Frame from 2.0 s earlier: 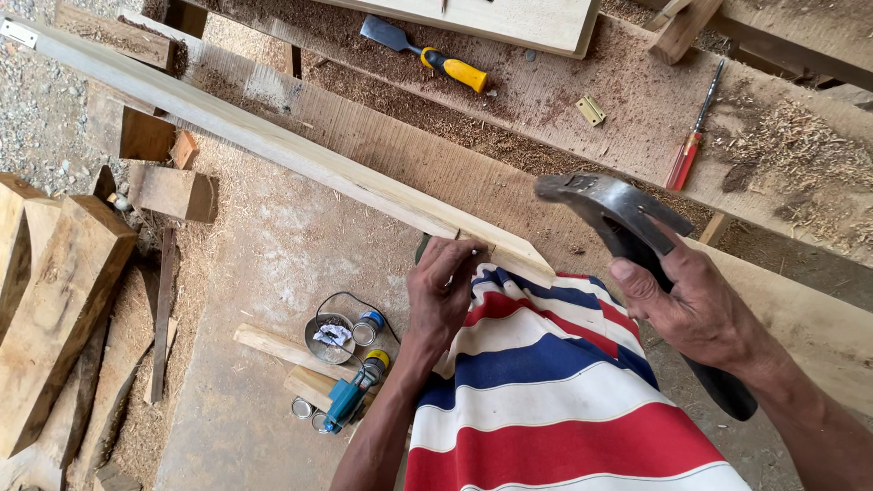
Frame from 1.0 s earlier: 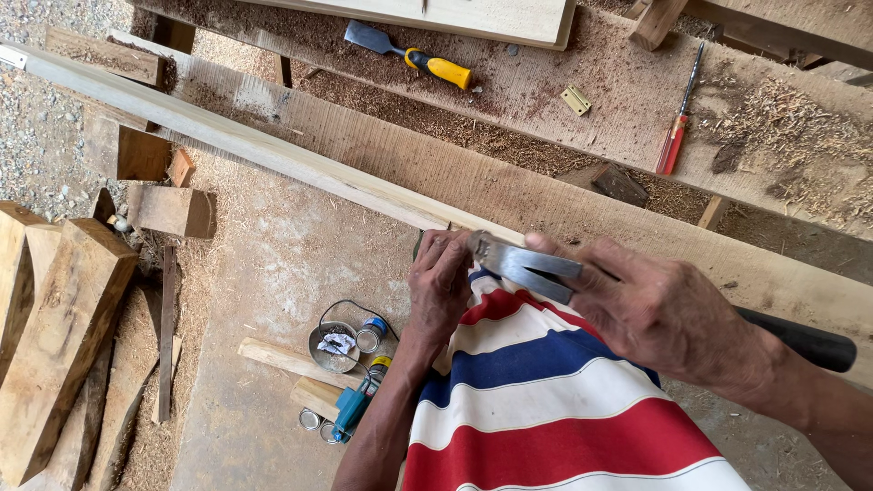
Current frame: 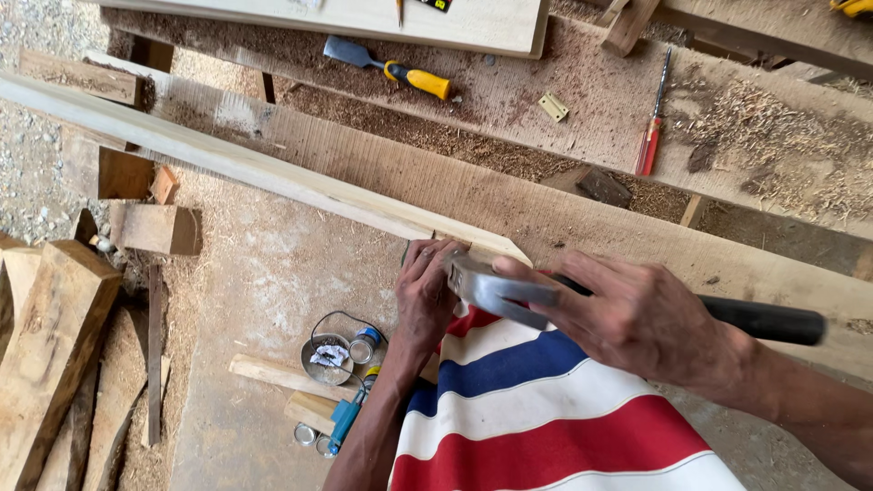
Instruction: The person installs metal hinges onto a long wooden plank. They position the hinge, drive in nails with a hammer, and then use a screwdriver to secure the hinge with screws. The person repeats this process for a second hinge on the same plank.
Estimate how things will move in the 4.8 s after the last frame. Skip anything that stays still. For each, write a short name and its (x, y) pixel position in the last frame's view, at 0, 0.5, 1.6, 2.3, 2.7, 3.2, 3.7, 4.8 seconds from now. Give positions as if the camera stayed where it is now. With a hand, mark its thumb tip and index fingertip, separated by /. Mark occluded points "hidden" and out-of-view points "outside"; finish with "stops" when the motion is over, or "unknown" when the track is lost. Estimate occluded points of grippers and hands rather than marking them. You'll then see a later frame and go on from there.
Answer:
claw hammer with black handle: (628, 303) (637, 282) (722, 261) stops
small brass hinge: (552, 106) (552, 106) (552, 106) (552, 106) (557, 119) (484, 203) (429, 241) (449, 248)
long pale wooden plank: (259, 173) (262, 171) (243, 171) (243, 171) (243, 171) (243, 171) (243, 171) (306, 184)
left hand: (452, 266)/(461, 243) (457, 260)/(462, 245) (348, 138)/(353, 124) outside outside (415, 178)/(417, 169) (445, 268)/(449, 259) (463, 259)/(460, 258)
right hand: (535, 312)/(495, 258) (557, 283)/(540, 238) (706, 250)/(744, 231) (556, 142)/(564, 129) (553, 142)/(559, 136) (503, 227)/(497, 225) (461, 274)/(447, 246) (518, 261)/(512, 248)

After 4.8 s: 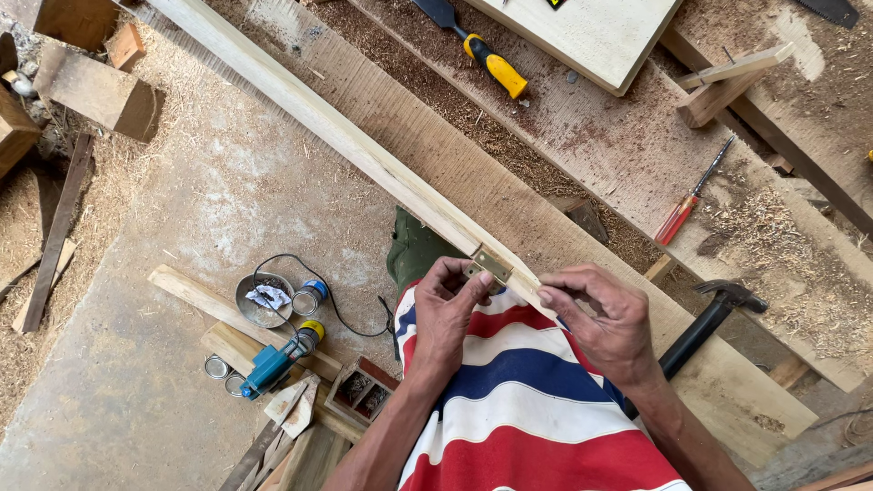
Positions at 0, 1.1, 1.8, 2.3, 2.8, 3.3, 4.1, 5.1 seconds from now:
red-handled screwdriver: (692, 195) (692, 195) (692, 195) (692, 195) (697, 188) (640, 277) (593, 335) (554, 318)
long pale wooden plank: (334, 130) (352, 142) (334, 129) (283, 94) (288, 98) (294, 99) (318, 101) (337, 108)
left hand: (488, 275)/(481, 271) (490, 266)/(481, 273) (486, 266)/(476, 273) (476, 266)/(466, 273) (471, 266)/(462, 272) (482, 265)/(472, 273) (498, 263)/(491, 272) (506, 263)/(496, 276)
right hand: (545, 298)/(543, 283) (508, 282)/(514, 271) (503, 281)/(509, 266) (492, 276)/(504, 267) (651, 195)/(686, 189) (656, 302)/(653, 277) (634, 373)/(595, 331) (578, 359)/(596, 324)

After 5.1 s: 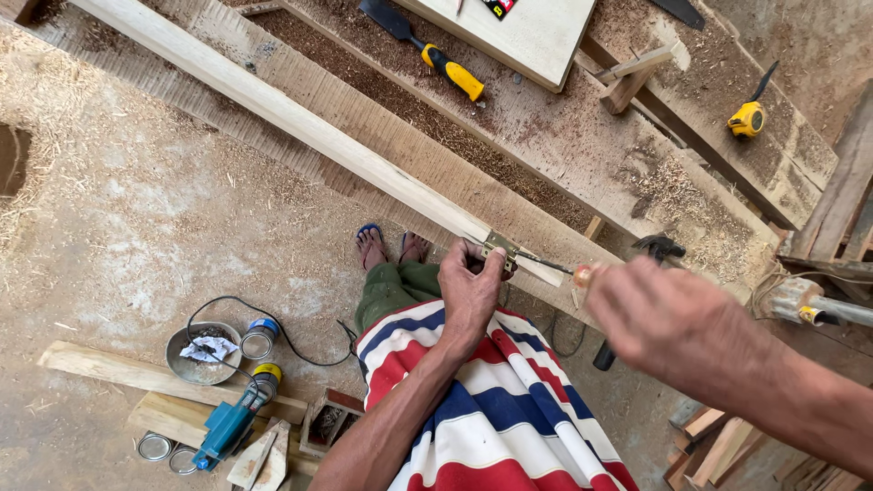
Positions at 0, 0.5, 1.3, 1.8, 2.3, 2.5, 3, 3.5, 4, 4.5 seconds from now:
right hand: (599, 307)/(605, 275) (642, 300)/(649, 293) (624, 295)/(635, 285) (625, 288)/(615, 276) (613, 288)/(595, 263) (620, 298)/(621, 299) (611, 304)/(606, 281) (614, 310)/(597, 283) (611, 293)/(583, 263) (629, 304)/(589, 273)

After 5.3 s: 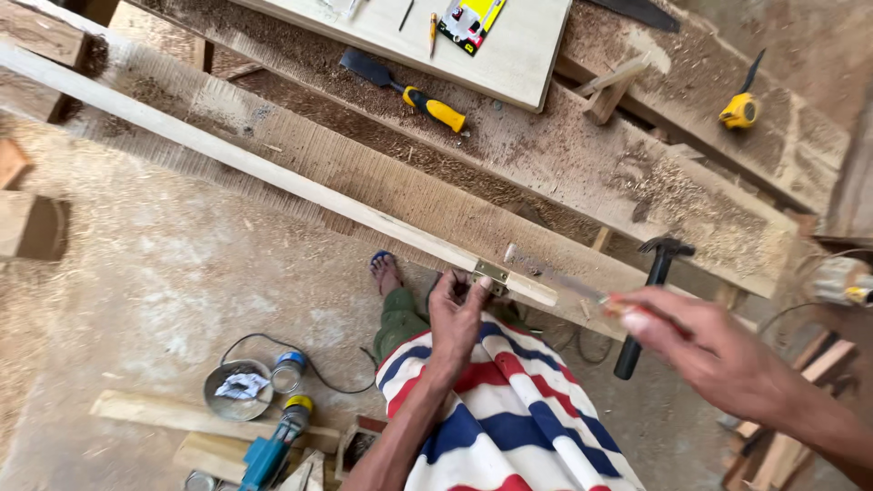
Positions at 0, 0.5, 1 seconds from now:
red-handled screwdriver: (604, 299) (578, 262) (595, 195)
small brass hinge: (491, 276) (456, 273) (443, 279)
long pale wooden plank: (273, 176) (270, 170) (294, 174)
left hand: (484, 275)/(484, 282) (475, 270)/(455, 264) (446, 282)/(436, 279)
right hand: (635, 320)/(623, 313) (564, 281)/(561, 283) (598, 204)/(599, 188)

